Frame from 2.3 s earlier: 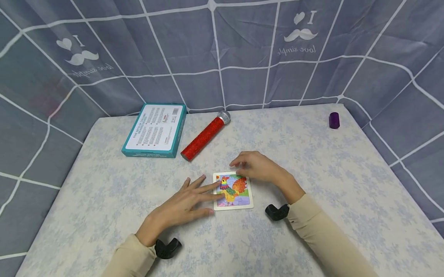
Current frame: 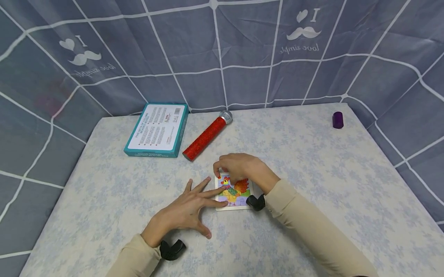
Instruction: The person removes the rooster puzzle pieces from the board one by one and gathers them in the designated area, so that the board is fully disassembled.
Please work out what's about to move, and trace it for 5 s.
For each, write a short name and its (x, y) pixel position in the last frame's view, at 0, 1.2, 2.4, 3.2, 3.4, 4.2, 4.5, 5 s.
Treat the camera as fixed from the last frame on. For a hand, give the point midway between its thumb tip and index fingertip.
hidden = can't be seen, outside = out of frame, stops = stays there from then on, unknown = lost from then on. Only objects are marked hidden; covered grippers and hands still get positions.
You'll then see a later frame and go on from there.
puzzle piece with sun and rooster head: (224, 181) (224, 181) (223, 181) (224, 180) (222, 179) (237, 175) (253, 173) (264, 173)
right hand: (224, 182) (224, 183) (223, 183) (222, 179) (219, 179) (234, 170) (250, 168) (261, 168)

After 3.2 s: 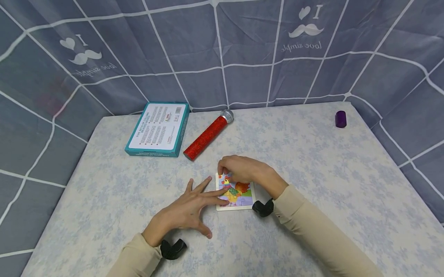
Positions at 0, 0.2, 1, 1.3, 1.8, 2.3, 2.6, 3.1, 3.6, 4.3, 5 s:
puzzle piece with sun and rooster head: (225, 180) (222, 179) (238, 175) (255, 173) (265, 173) (266, 173) (266, 173) hidden hidden hidden (267, 174)
right hand: (223, 179) (220, 179) (235, 170) (251, 168) (262, 167) (262, 168) (263, 167) (236, 174) (228, 180) (229, 182) (239, 169)

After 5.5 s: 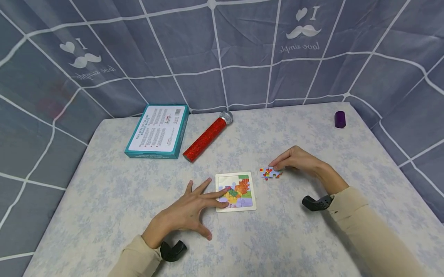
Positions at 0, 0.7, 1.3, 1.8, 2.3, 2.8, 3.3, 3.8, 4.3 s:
right hand: (271, 167) (275, 169) (275, 168) (269, 161) (242, 176) stops

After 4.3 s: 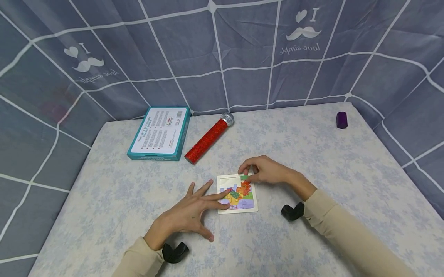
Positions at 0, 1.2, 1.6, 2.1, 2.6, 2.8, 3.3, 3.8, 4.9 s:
green and red tail puzzle piece: (246, 182) (279, 174) (295, 174) stops
right hand: (240, 178) (276, 169) (291, 168) (290, 167) (290, 168) (291, 168) (283, 165) (237, 185) (226, 192)

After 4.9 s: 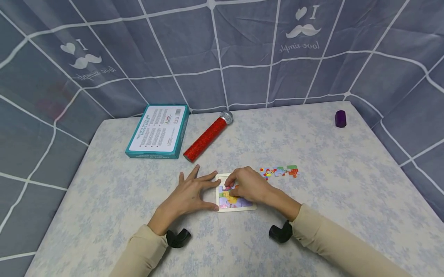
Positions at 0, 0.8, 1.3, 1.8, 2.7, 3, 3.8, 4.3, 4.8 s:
lavender and green edge puzzle piece: (225, 191) (224, 193) (236, 190) (263, 189) (268, 186) stops
right hand: (225, 191) (224, 193) (239, 188) (263, 186) (268, 184) (269, 185) (266, 179) (238, 187) (237, 190)

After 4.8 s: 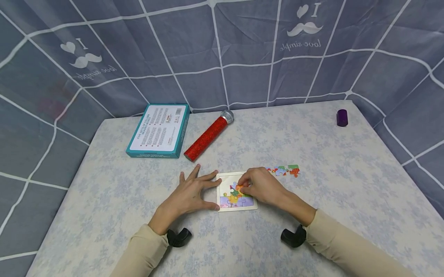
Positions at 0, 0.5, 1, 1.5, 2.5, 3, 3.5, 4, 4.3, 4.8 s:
rooster body center puzzle piece: (236, 192) (236, 191) (236, 191) (256, 191) (284, 186) (283, 186) (285, 184) stops
right hand: (238, 189) (237, 189) (238, 189) (257, 186) (284, 181) (285, 182) (259, 184) (243, 191) stops

